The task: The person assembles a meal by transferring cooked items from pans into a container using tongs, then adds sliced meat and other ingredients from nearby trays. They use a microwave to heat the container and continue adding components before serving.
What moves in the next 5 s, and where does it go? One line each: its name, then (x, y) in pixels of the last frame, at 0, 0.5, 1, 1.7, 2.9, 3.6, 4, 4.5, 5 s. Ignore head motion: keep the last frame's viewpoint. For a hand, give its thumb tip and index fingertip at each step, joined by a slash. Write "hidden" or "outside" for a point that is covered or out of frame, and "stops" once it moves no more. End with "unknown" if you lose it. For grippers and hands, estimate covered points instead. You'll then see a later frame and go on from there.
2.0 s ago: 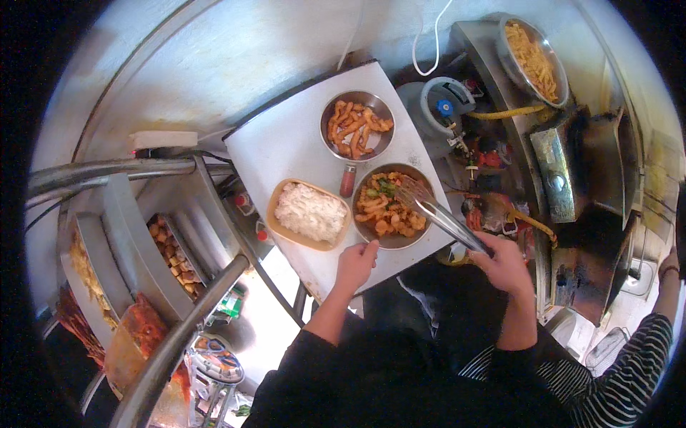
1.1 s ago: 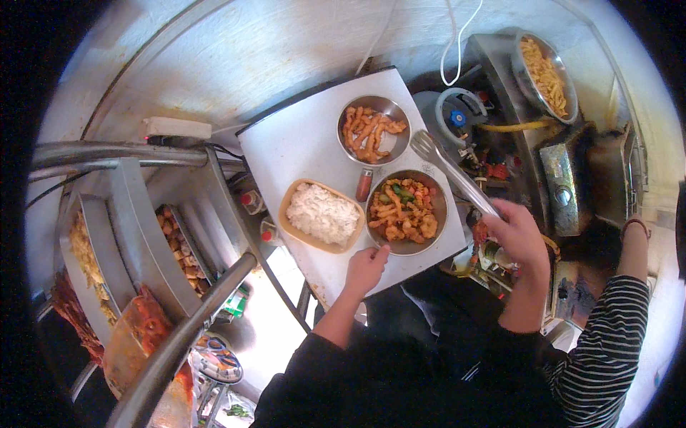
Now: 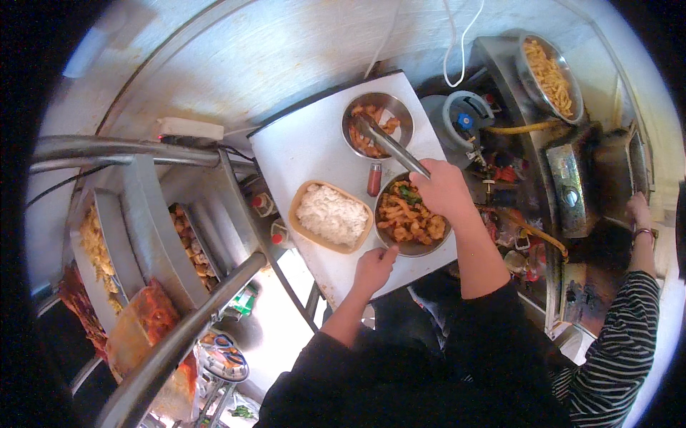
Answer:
metal tongs: (394, 148) (420, 152) (466, 235) (444, 274) (428, 257) (429, 271) stops
golden fried chicken piece: hidden hidden hidden (424, 278) hidden hidden hidden (390, 250) (378, 413)
mixed fried meat and greens: (411, 215) (411, 215) (411, 215) (418, 235) (415, 226) stops
left hand: (395, 247)/(391, 264) (396, 247)/(391, 264) (393, 246)/(387, 264) (386, 258)/(378, 274) (381, 247)/(376, 255) (376, 342)/(369, 322) (329, 305)/(323, 291) (340, 313)/(334, 298) (366, 418)/(368, 406)
right hand: (417, 174)/(424, 168) (446, 191)/(441, 192) (481, 270)/(487, 259) (450, 298)/(458, 282) (424, 289)/(450, 264) (390, 293)/(392, 291) (405, 240)/(410, 240) (389, 250)/(394, 244) (382, 418)/(388, 412)

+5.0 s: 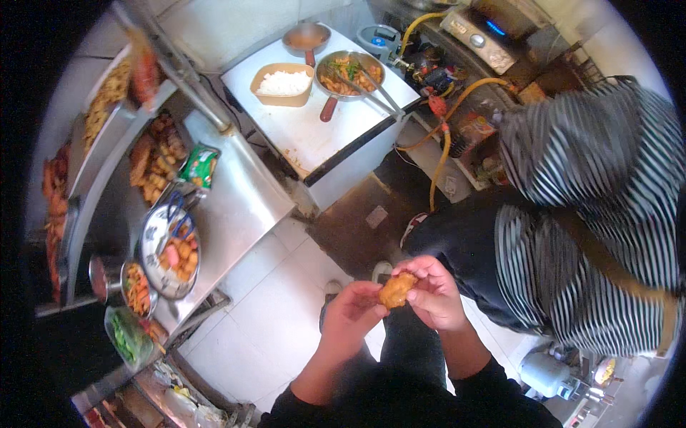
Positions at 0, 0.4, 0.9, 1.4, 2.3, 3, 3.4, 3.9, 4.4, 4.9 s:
golden fried chicken piece: (397, 289) outside outside outside (642, 215) (627, 159) (584, 193) (597, 295) (600, 334) (611, 333)
steel faucet handle: hidden hidden hidden hidden hidden hidden hidden hidden (638, 314) (628, 304)
left hand: (383, 310)/(379, 287) outside outside outside (630, 213)/(630, 181) (618, 148)/(614, 129) (577, 183)/(577, 181) (601, 266)/(593, 271) (612, 309)/(609, 309) (617, 309)/(620, 302)
right hand: (407, 295)/(408, 268) outside/(488, 408) outside outside (653, 228)/(650, 214) (636, 177)/(632, 170) (593, 202)/(590, 196) (602, 305)/(602, 299) (600, 340)/(599, 336) (612, 336)/(611, 334)

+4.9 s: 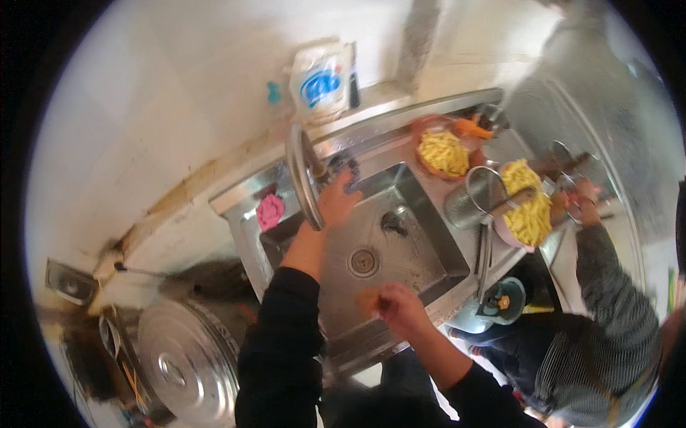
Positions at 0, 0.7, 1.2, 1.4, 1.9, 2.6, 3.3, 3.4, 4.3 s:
golden fried chicken piece: (369, 301) (320, 250) (327, 251) (330, 249) (326, 248) (344, 295) (264, 397) outside outside
steel faucet handle: (336, 174) (329, 189) (329, 189) (329, 189) (329, 189) (334, 194) hidden hidden hidden
left hand: (355, 195)/(346, 173) (311, 253)/(310, 244) (312, 252)/(313, 245) (315, 251)/(317, 244) (312, 251)/(313, 249) (342, 295)/(337, 294) (255, 408)/(253, 396) outside outside
right hand: (383, 292)/(380, 287) (328, 243)/(324, 242) (333, 235)/(326, 233) (338, 237)/(328, 235) (332, 236)/(328, 236) (337, 215)/(343, 206) (283, 392)/(273, 383) outside outside

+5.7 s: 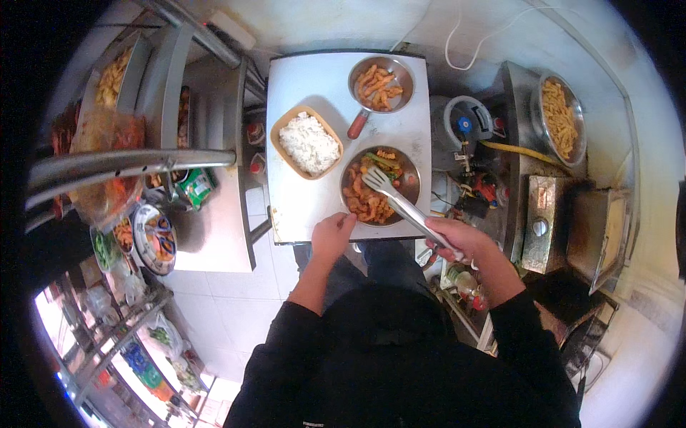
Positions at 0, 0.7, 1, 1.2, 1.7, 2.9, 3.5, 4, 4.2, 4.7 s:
metal tongs: (409, 212) (433, 193) (431, 194) (437, 211) (423, 192) (428, 202) (429, 195) (421, 193) (435, 205) (369, 244)
large steel saucepan with wooden handle: (381, 185) (381, 185) (381, 185) (381, 185) (381, 185) (381, 185) (381, 185) (381, 185) (389, 183) (339, 224)
mixed fried meat and greens: (374, 189) (384, 189) (381, 191) (382, 192) (391, 184) (386, 182) (387, 183) (388, 182) (384, 187) (343, 224)
left hand: (355, 216)/(346, 224) (357, 215)/(349, 225) (358, 215)/(350, 225) (360, 217)/(353, 228) (364, 217)/(356, 227) (364, 214)/(357, 226) (365, 215)/(361, 229) (365, 215)/(362, 229) (365, 216)/(367, 233) (328, 267)/(333, 284)
right hand: (427, 221)/(421, 230) (449, 209)/(446, 175) (449, 208)/(454, 190) (451, 216)/(454, 226) (441, 218)/(439, 191) (446, 227)/(452, 196) (441, 228)/(452, 197) (437, 221)/(443, 191) (455, 231)/(456, 204) (392, 198)/(397, 182)

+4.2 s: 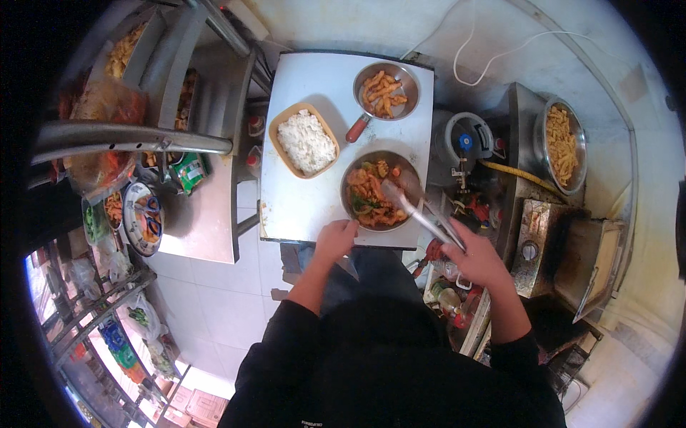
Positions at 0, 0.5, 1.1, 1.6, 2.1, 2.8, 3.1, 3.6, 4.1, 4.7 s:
metal tongs: (424, 217) (359, 251) (296, 258) (295, 183) (328, 161) (338, 161) (341, 161) (356, 186) (354, 195) (354, 191)
large steel saucepan with wooden handle: (382, 190) (327, 227) (252, 253) (258, 180) (279, 150) (277, 142) (258, 141) (250, 143) stops
mixed fried meat and greens: (376, 194) (332, 228) (270, 246) (277, 172) (301, 153) (307, 162) (302, 159) stops
left hand: (355, 221)/(354, 238) (311, 268)/(314, 286) (264, 292)/(275, 309) (271, 225)/(266, 232) (281, 203)/(273, 212) (269, 199)/(264, 207) (258, 196)/(254, 205) (258, 196)/(252, 202) (257, 196)/(249, 202) (255, 197)/(246, 203)
right hand: (442, 247)/(447, 219) (382, 206)/(390, 190) (324, 263)/(330, 227) (346, 204)/(330, 170) (365, 185)/(352, 153) (371, 185)/(357, 155) (380, 186)/(366, 155) (398, 218)/(382, 186) (396, 228)/(381, 196) (403, 214)/(385, 187)

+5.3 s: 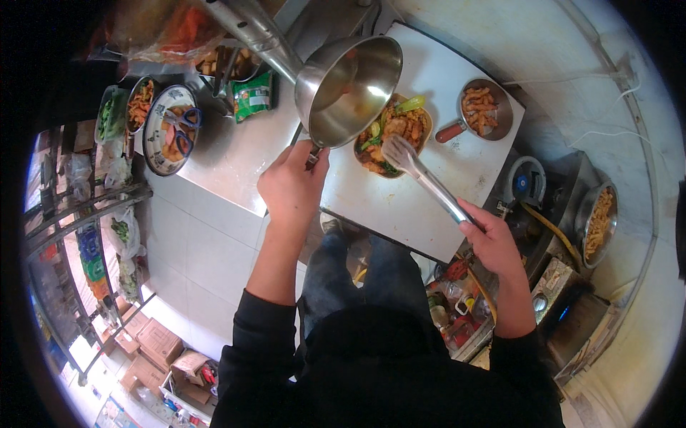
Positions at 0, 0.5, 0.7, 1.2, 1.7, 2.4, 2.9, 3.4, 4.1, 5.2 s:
metal tongs: (431, 184) (428, 192) (451, 195) (456, 165) (442, 198) (456, 144) (417, 173) (433, 191) (443, 143) (453, 170)
large steel saucepan with wooden handle: (348, 90) (351, 89) (346, 92) (345, 95) (341, 94) (323, 112) (298, 173) (301, 169) (377, 109) (332, 107)
left hand: (324, 152)/(311, 156) (325, 151)/(312, 155) (322, 154)/(308, 155) (320, 157)/(309, 157) (319, 156)/(307, 157) (305, 176)/(293, 180) (289, 234)/(280, 239) (293, 230)/(285, 237) (335, 161)/(326, 162) (302, 173)/(292, 175)
right hand: (461, 228)/(459, 203) (459, 240)/(457, 211) (476, 242)/(479, 208) (475, 210)/(479, 180) (467, 244)/(468, 214) (480, 189)/(481, 157) (447, 216)/(445, 187) (471, 235)/(466, 204) (484, 182)/(466, 150) (478, 215)/(477, 194)

